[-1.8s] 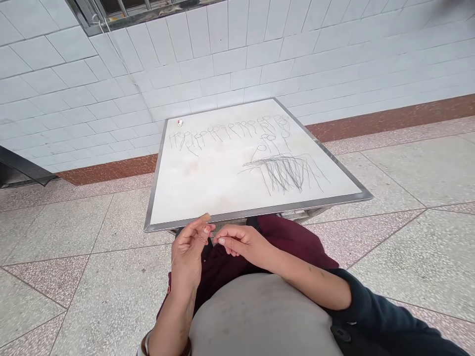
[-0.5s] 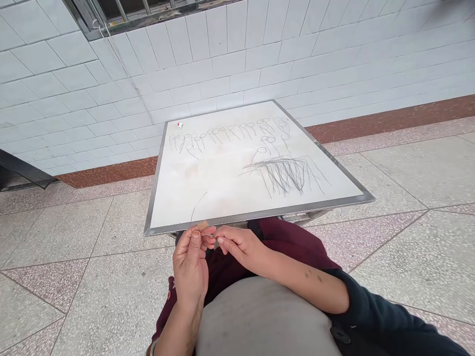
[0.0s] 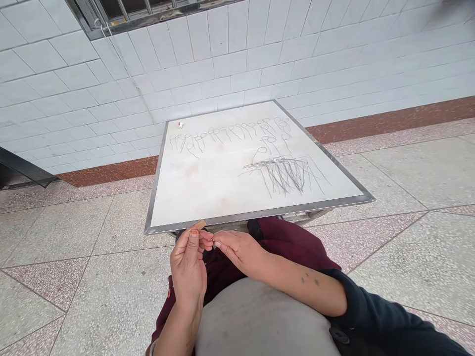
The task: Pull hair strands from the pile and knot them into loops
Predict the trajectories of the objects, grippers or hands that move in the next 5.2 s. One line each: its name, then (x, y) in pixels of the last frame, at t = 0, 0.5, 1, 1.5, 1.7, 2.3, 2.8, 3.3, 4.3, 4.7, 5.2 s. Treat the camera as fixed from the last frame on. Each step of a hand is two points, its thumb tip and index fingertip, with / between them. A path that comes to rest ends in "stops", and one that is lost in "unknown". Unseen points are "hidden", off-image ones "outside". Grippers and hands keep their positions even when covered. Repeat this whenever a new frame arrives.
thin wiry hair strand: (211, 240) (212, 239) (211, 238) (201, 240) (195, 244) (192, 240) (196, 240) (195, 245) (205, 232) (222, 211) (251, 183)
left hand: (197, 231)/(202, 225) (197, 233)/(203, 228) (191, 232)/(197, 226) (164, 232)/(169, 225) (143, 236)/(147, 229) (160, 235)/(166, 228) (162, 236)/(168, 229) (157, 242)/(164, 235) (202, 227)/(199, 215) (219, 214)/(216, 205) (218, 216)/(219, 213)
right hand: (217, 244)/(210, 249) (219, 243)/(212, 248) (223, 241)/(216, 247) (226, 244)/(223, 252) (236, 232)/(233, 241) (209, 247)/(203, 248) (217, 241)/(212, 247) (227, 244)/(223, 251) (214, 236)/(213, 242) (224, 213)/(224, 217) (253, 186)/(251, 188)

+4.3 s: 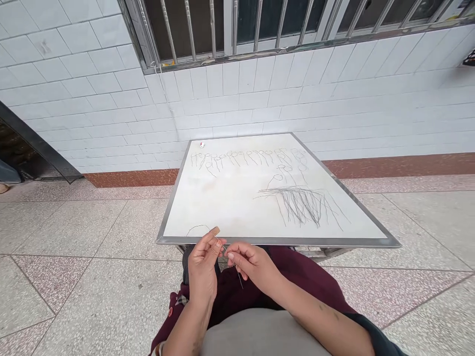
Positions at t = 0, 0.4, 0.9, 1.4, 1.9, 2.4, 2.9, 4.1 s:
thin wiry hair strand: (221, 247) (237, 229) (266, 206) (278, 197) hidden hidden hidden hidden
thin wiry hair strand: (275, 179) (275, 179) (275, 179) (275, 179) (268, 178) (244, 177) (231, 228) (250, 261)
left hand: (219, 242)/(216, 230) (235, 232)/(232, 223) (232, 234)/(232, 232) (214, 222)/(212, 217) (217, 225)/(216, 219) (217, 222)/(215, 218) (217, 217)/(214, 212) (223, 246)/(218, 226)
right hand: (229, 254)/(227, 260) (239, 232)/(238, 236) (268, 210)/(266, 211) (280, 198)/(279, 200) (265, 180)/(269, 179) (248, 181)/(247, 183) (236, 226)/(236, 230) (242, 238)/(239, 243)

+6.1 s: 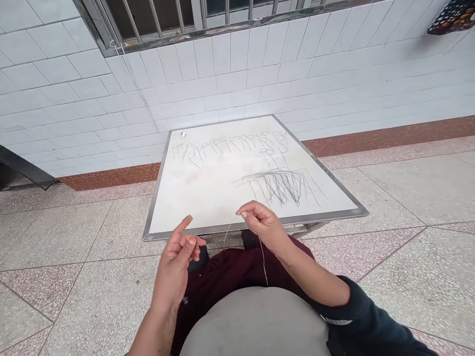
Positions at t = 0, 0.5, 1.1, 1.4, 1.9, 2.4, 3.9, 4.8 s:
thin wiry hair strand: (251, 225) (243, 242) (244, 241) (244, 244) (243, 245) (243, 249) (240, 247) (235, 257)
left hand: (195, 237)/(190, 219) (225, 228)/(219, 210) (221, 234)/(218, 213) (219, 233)/(215, 214) (220, 234)/(216, 216) (217, 242)/(215, 222) (219, 232)/(209, 209) (216, 234)/(214, 212)
right hand: (242, 213)/(239, 216) (232, 231)/(227, 234) (231, 230)/(225, 234) (228, 232)/(225, 234) (227, 231)/(223, 235) (227, 234)/(222, 238) (231, 233)/(227, 229) (227, 233)/(227, 242)

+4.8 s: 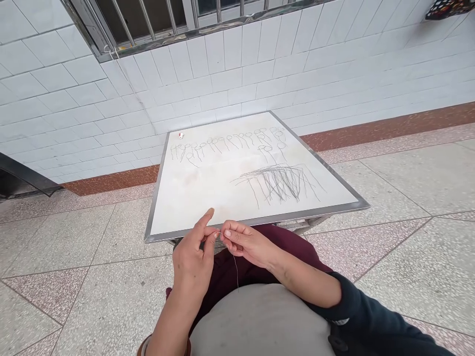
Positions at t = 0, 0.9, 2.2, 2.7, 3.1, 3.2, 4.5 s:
thin wiry hair strand: (233, 254) (236, 256) (221, 243) (212, 236) (210, 235) (211, 235) (211, 239)
left hand: (214, 232)/(211, 211) (217, 236)/(212, 214) (211, 238)/(206, 210) (206, 233)/(201, 213) (205, 232)/(200, 213) (206, 232)/(201, 213) (204, 235)/(199, 219)
right hand: (224, 231)/(225, 240) (223, 238)/(223, 250) (225, 241)/(221, 250) (217, 239)/(212, 242) (220, 238)/(211, 240) (220, 238)/(213, 241) (222, 242)/(221, 250)

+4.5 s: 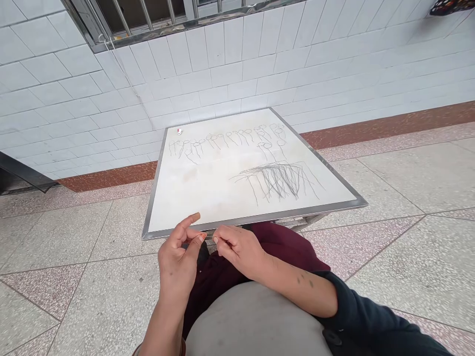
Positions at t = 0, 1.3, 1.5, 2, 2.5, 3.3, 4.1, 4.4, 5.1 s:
thin wiry hair strand: (210, 237) (202, 240) (200, 238) (201, 240) (219, 253) (206, 245) (202, 249) (201, 248) (199, 245)
left hand: (202, 233)/(198, 217) (190, 234)/(183, 216) (191, 233)/(185, 215) (190, 233)/(187, 216) (199, 234)/(195, 217) (195, 235)/(189, 217) (181, 236)/(174, 221) (173, 235)/(165, 220) (175, 231)/(170, 218)
right hand: (221, 240)/(220, 248) (208, 242)/(206, 247) (211, 241)/(204, 244) (211, 242)/(205, 244) (210, 239)/(209, 247) (213, 248)/(211, 254) (218, 255)/(218, 263) (224, 255)/(225, 265) (222, 240)/(222, 241)

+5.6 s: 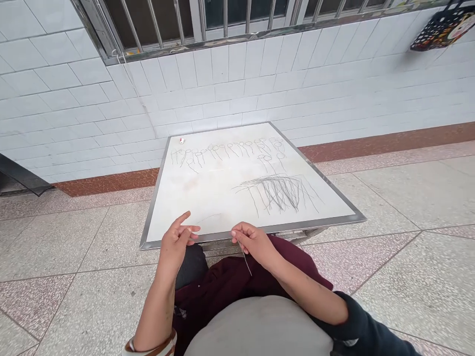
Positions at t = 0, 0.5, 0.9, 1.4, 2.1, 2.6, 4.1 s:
thin wiry hair strand: (232, 229) (249, 205) (257, 200) (261, 191) hidden hidden hidden
thin wiry hair strand: (262, 160) (262, 160) (262, 160) (262, 160) (259, 165) (220, 189) (241, 256)
left hand: (196, 225)/(191, 214) (193, 220)/(190, 215) (186, 216)/(185, 213) (188, 219)/(186, 216) (190, 221)/(187, 219) (205, 201)/(198, 195) (216, 245)/(214, 226)
right hand: (232, 232)/(233, 237) (249, 206)/(248, 209) (259, 200)/(257, 203) (264, 189)/(262, 192) (257, 165)/(257, 166) (230, 208)/(233, 213) (230, 236)/(225, 238)

